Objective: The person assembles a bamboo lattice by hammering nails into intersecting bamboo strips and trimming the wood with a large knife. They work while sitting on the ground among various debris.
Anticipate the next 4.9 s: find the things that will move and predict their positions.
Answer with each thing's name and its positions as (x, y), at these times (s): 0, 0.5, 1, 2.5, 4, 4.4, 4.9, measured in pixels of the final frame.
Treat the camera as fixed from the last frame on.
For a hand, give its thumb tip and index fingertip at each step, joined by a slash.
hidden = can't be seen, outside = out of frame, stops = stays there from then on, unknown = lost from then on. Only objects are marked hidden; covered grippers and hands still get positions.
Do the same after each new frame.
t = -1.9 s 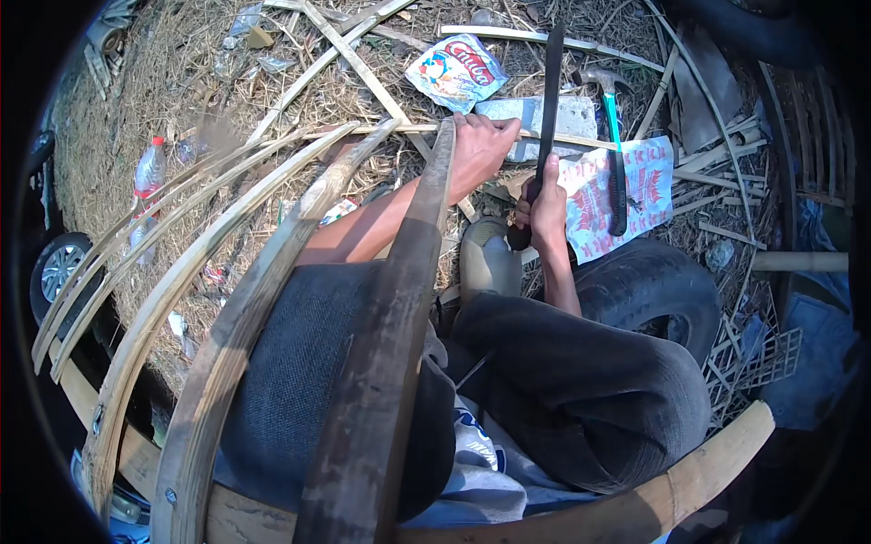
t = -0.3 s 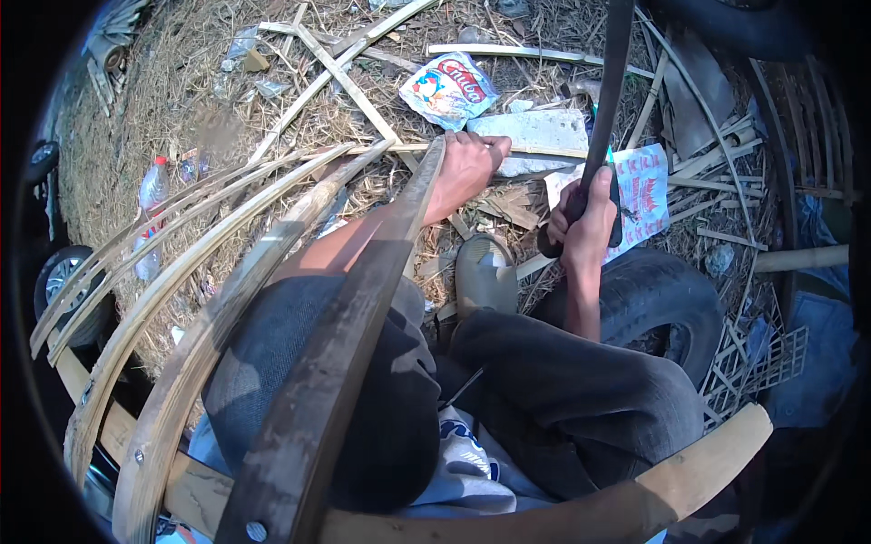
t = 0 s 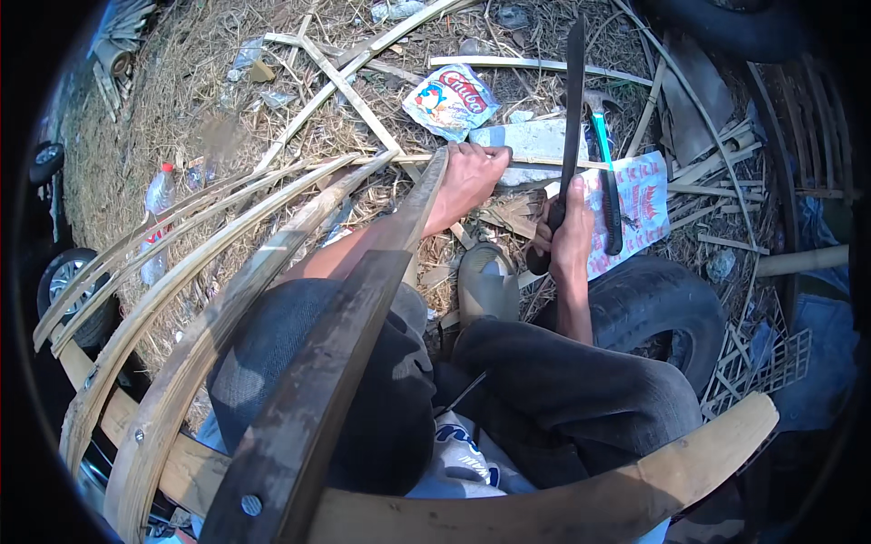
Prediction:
large dark-bladed knife: (570, 150) (589, 126) (550, 142) (582, 137) (532, 146) (559, 148) (545, 151)
bamboo lattice panel: (238, 310) (252, 286) (248, 252) (249, 285) (243, 301) stops
left hand: (478, 167)/(487, 156) (477, 167)/(483, 158) (478, 164)/(480, 156) (492, 164)/(473, 151) (457, 178)/(431, 149) (465, 143)/(458, 150) (473, 173)/(449, 166)
right hand: (581, 179)/(548, 218) (596, 179)/(558, 218) (549, 186)/(527, 229) (585, 186)/(550, 224) (537, 195)/(523, 236) (563, 193)/(534, 231) (560, 186)/(537, 227)

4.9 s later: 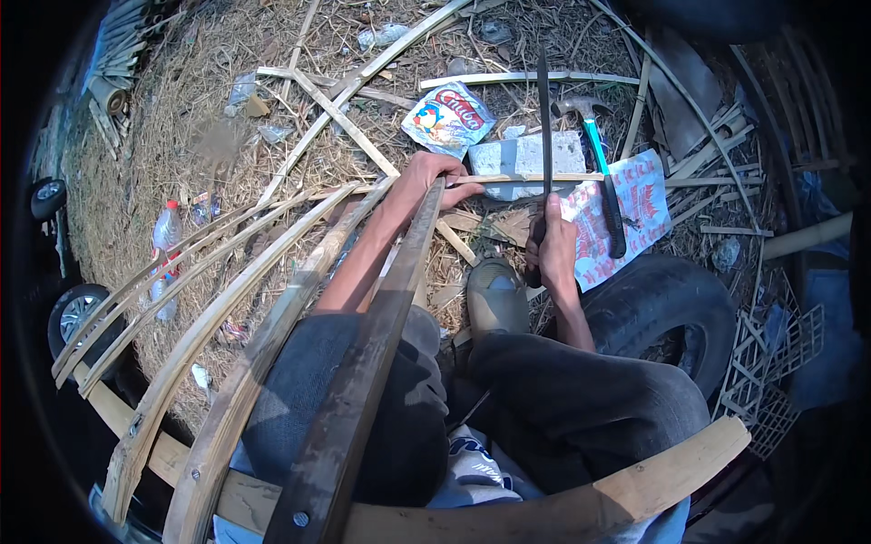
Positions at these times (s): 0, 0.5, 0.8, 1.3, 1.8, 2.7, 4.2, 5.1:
large dark-bladed knife: (547, 163) (562, 152) (548, 154) (536, 157) (538, 159) (540, 135) (571, 121) (554, 132)
bamboo lattice panel: (265, 326) (262, 330) (257, 321) (262, 321) (258, 312) (220, 264) (283, 267) (285, 290)
left hand: (479, 191)/(454, 185) (479, 188)/(463, 165) (479, 187)/(472, 175) (481, 186)/(470, 175) (490, 250)/(463, 220) (490, 165)/(443, 148) (510, 165)/(463, 147) (500, 161)/(456, 160)
right hand: (564, 196)/(545, 239) (569, 209)/(548, 255) (561, 198)/(547, 239) (547, 195)/(538, 238) (545, 196)/(532, 239) (548, 161)/(527, 202) (565, 180)/(548, 221) (559, 174)/(546, 219)

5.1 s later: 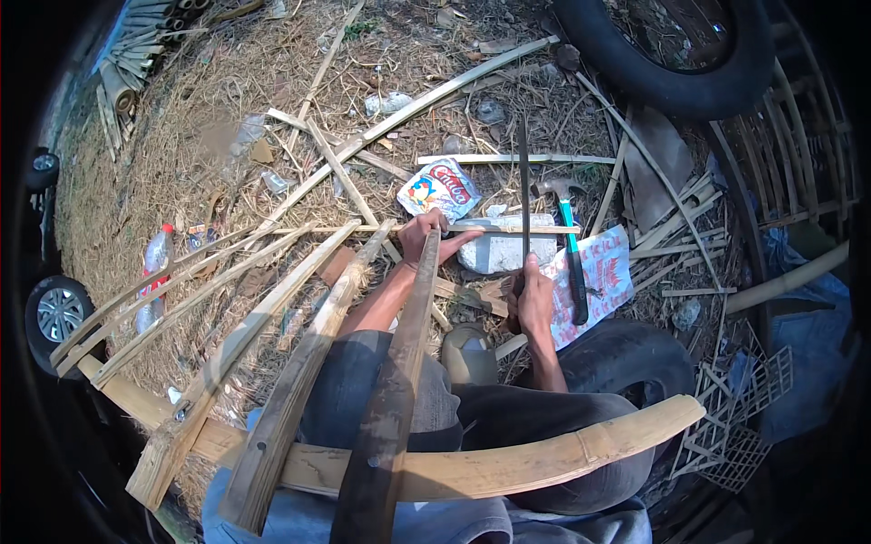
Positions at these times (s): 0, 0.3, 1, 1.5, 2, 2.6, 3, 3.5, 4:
large dark-bladed knife: (525, 215) (567, 207) (579, 201) (573, 195) (514, 246) (517, 244) (544, 231) (529, 241) (513, 249)
bamboo lattice panel: (279, 340) (282, 343) (245, 304) (288, 130) (313, 121) (333, 131) (326, 136) (339, 154) (337, 153)
left hand: (476, 238)/(437, 234) (482, 237)/(442, 226) (470, 234)/(434, 219) (476, 235)/(437, 214) (481, 229)/(424, 180) (481, 226)/(437, 190) stops
right hand: (526, 253)/(512, 291) (541, 262)/(518, 292) (581, 257)/(544, 290) (557, 263)/(525, 298) (526, 271)/(503, 302) (523, 268)/(500, 304) (541, 270)/(511, 302) (532, 263)/(509, 298) (523, 271)/(499, 307)

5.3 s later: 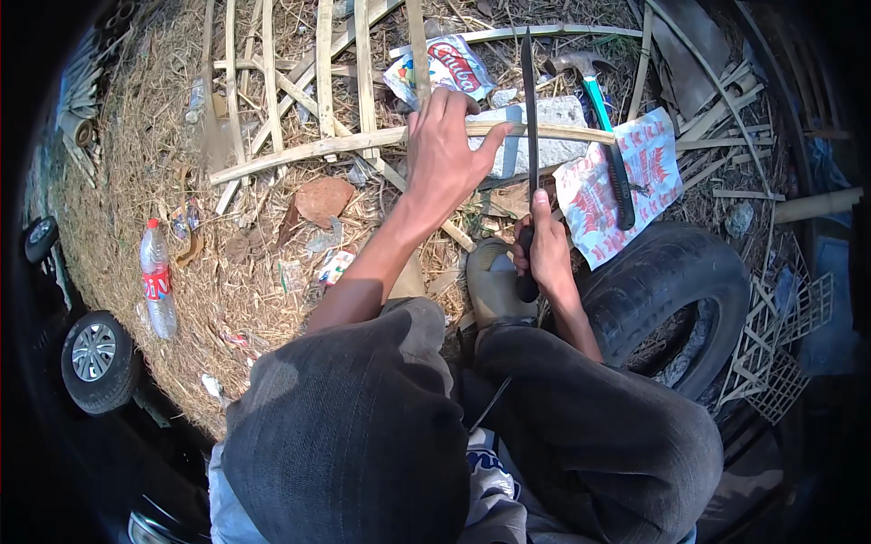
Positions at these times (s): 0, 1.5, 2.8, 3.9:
large dark-bladed knife: (532, 156) (510, 144) (527, 151) (530, 141)
claw hammer with green and black handle: (604, 125) (617, 126) (635, 193) (622, 49)
bamboo lattice panel: (327, 61) (346, 32) stops
left hand: (508, 136)/(458, 111) (493, 196)/(480, 198) (501, 212)/(484, 205) (509, 207)/(466, 183)
right hand: (544, 191)/(520, 243) (611, 147)/(621, 157) (618, 239)/(595, 257) (596, 55)/(607, 79)

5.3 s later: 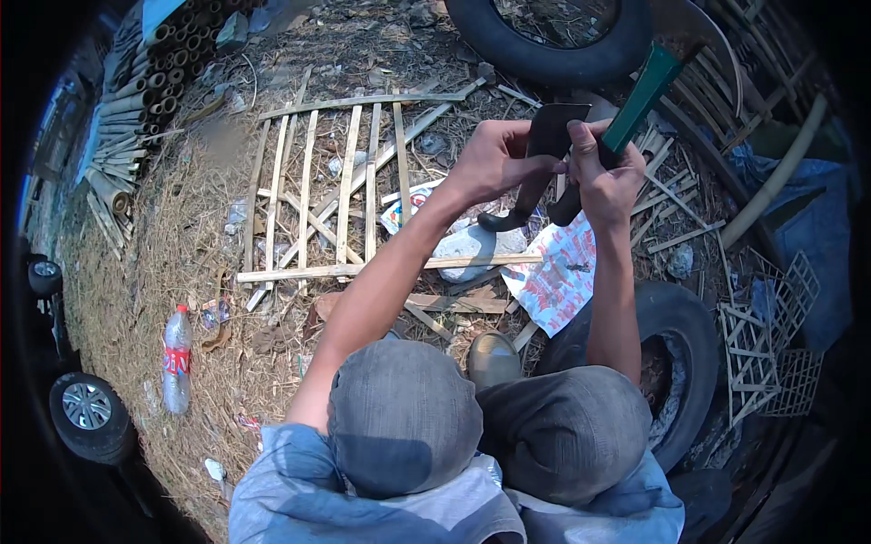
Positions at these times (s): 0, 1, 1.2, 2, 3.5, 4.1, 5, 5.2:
large dark-bladed knife: (540, 170) (524, 205) (514, 190) (507, 188) (518, 180) (511, 174) (526, 179) (519, 183)
claw hammer with green and black handle: (629, 120) (708, 259) (722, 222) (676, 269) (798, 140) (691, 192) (774, 151) (548, 206)
left hand: (561, 175)/(560, 140) (540, 207)/(545, 191) (529, 205)/(537, 197) (526, 189)/(536, 174) (528, 194)/(537, 180) (521, 184)/(529, 169) (525, 194)/(538, 177) (536, 192)/(533, 179)
right hand: (574, 123)/(572, 134) (701, 323)/(685, 374) (712, 292)/(692, 354) (673, 319)/(628, 370) (777, 247)/(702, 322) (712, 267)/(659, 339) (775, 265)/(685, 311) (611, 264)/(604, 355)

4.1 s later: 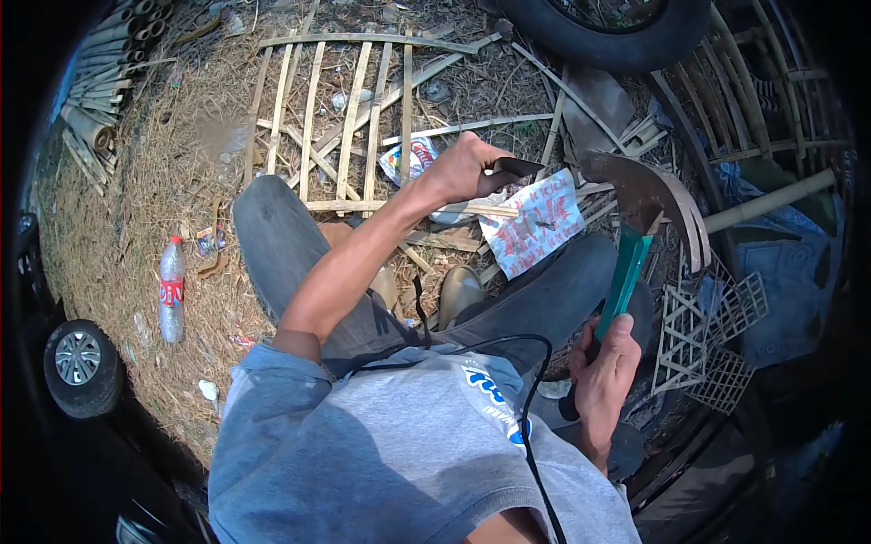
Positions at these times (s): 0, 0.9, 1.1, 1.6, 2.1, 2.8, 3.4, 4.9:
large dark-bladed knife: (510, 169) (521, 173) (514, 173) (499, 173) (522, 162) (519, 166) (522, 169) (466, 192)
claw hammer with green and black handle: (623, 279) (676, 299) (539, 254) (583, 257) (668, 290) (651, 270) (669, 266) (513, 163)
left hand: (517, 180)/(526, 168) (517, 185)/(532, 175) (526, 189)/(527, 177) (494, 182)/(505, 175) (529, 178)/(535, 167) (535, 174)/(530, 165) (531, 181)/(528, 169) (441, 160)/(448, 157)
right hand: (626, 312)/(584, 333) (659, 336)/(602, 328) (563, 288)/(547, 332) (591, 288)/(564, 329) (677, 325)/(621, 327) (648, 299)/(607, 319) (673, 299)/(615, 316) (509, 217)/(502, 257)

